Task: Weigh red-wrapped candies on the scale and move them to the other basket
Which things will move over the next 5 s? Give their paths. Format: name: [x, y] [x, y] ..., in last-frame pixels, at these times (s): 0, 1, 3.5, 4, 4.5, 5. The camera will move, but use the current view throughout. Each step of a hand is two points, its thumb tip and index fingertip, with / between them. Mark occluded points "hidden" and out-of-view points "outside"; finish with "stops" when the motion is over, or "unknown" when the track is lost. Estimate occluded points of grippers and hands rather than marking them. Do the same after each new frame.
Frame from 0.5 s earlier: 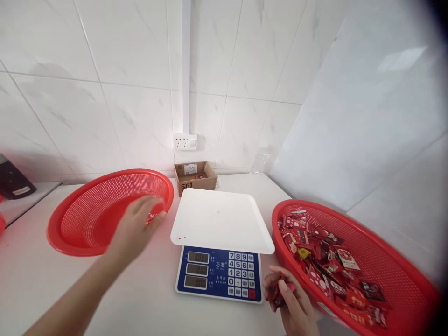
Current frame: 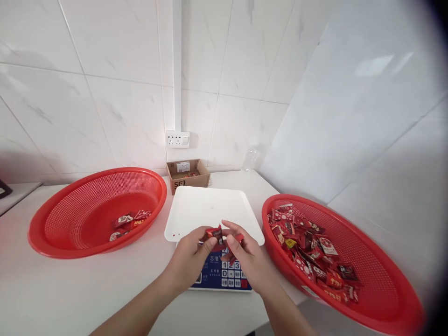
yellow-wrapped candy: [290, 243] [290, 243] [303, 215] [313, 216] [245, 226] [228, 218]
red candy with dark label: [212, 234] [209, 220] stops
red candy with dark label: [230, 241] [225, 226] hidden hidden [264, 234] [246, 228]
large red snack packet: hidden hidden [297, 222] [304, 227] [241, 231] [226, 233]
left hand: [214, 234]/[220, 231] [207, 300]/[215, 293] unknown
right hand: [229, 232]/[222, 222] [231, 227]/[224, 214] [303, 225]/[304, 227] [315, 223]/[310, 228] [249, 235]/[246, 228] [231, 225]/[232, 218]

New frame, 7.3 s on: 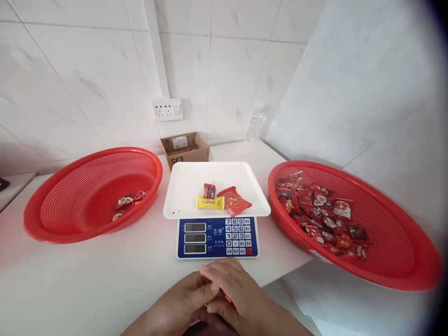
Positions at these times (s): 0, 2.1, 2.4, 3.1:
red candy with dark label: hidden hidden [188, 286] [200, 289]
long dark red candy packet: hidden [244, 190] [255, 192] [357, 222]
right hand: [207, 311]/[194, 270] [228, 184]/[223, 181] [240, 182]/[234, 175] [356, 216]/[360, 200]

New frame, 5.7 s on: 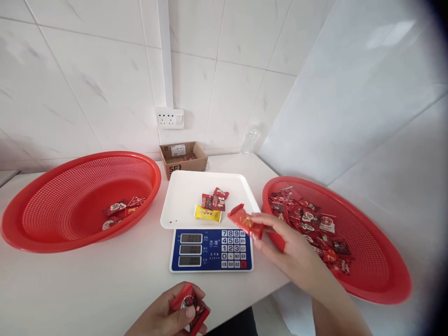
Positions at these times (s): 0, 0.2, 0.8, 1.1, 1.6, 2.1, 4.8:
red candy with dark label: [190, 306] [198, 307] [203, 297] [209, 304] [241, 210] [233, 210] [233, 210]
large red snack packet: [245, 221] [220, 290] [198, 328] [200, 333] [199, 332] [197, 329] hidden
left hand: [195, 301]/[201, 299] [190, 301]/[209, 281] outside/[206, 277] outside/[214, 285] outside/[208, 290] outside/[208, 292] unknown
right hand: [258, 237]/[250, 220] [244, 318]/[225, 285] [220, 304]/[212, 297] [219, 315]/[211, 322] [250, 215]/[247, 218] [256, 215]/[250, 213] [293, 221]/[295, 214]

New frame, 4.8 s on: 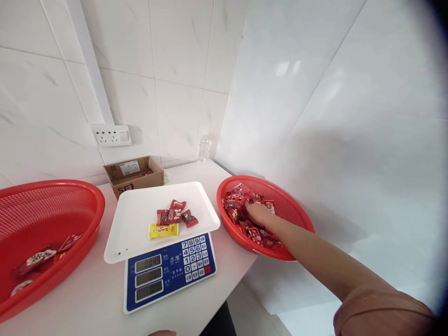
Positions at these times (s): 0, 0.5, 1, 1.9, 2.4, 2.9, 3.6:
small red-wrapped candy: hidden [255, 205] [196, 311] outside [184, 223] [178, 215] [178, 215]
right hand: [245, 216]/[246, 209] [258, 210]/[253, 201] [212, 313]/[198, 312] outside [193, 229]/[187, 232] [203, 219]/[192, 213] [199, 265]/[197, 274]

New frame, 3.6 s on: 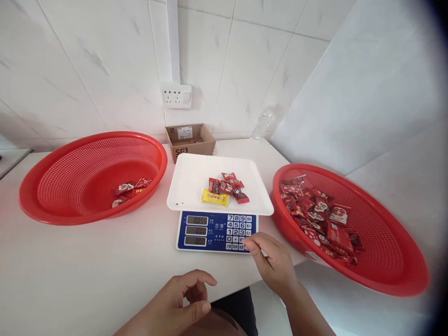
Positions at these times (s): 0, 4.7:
left hand: [213, 301]/[216, 288] [174, 183]/[174, 176]

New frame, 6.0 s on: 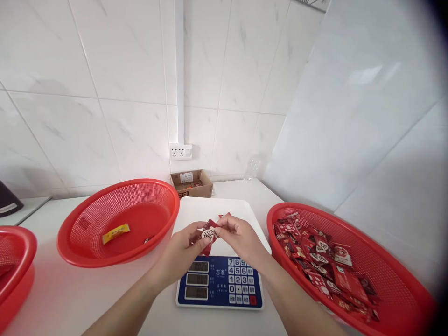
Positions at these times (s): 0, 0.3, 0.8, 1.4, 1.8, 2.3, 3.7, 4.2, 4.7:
red candy with dark label: [236, 236] [236, 235] [212, 248] hidden hidden hidden hidden hidden hidden
small red and white candy: [226, 217] [226, 217] [226, 217] [224, 219] [215, 227] [201, 236] hidden hidden hidden
dark red candy with white label: [208, 233] [155, 216] hidden hidden hidden hidden hidden hidden hidden
small red-wrapped candy: [234, 224] [234, 224] [234, 224] [230, 224] [223, 228] [211, 237] hidden hidden hidden
bunch of red and white candies: hidden hidden hidden hidden hidden hidden [289, 225] [298, 222] [287, 207]
left hand: [204, 232]/[206, 224] [160, 217]/[159, 210] [206, 245]/[208, 235] [161, 227]/[160, 214] [207, 241]/[206, 225] [208, 235]/[210, 236] unknown
right hand: [217, 226]/[215, 229] [237, 237]/[234, 230] [216, 253]/[211, 241] [229, 225]/[221, 219] [215, 230]/[214, 230] [214, 236]/[203, 224] [287, 226]/[287, 219] [294, 222]/[294, 219] [285, 208]/[289, 203]

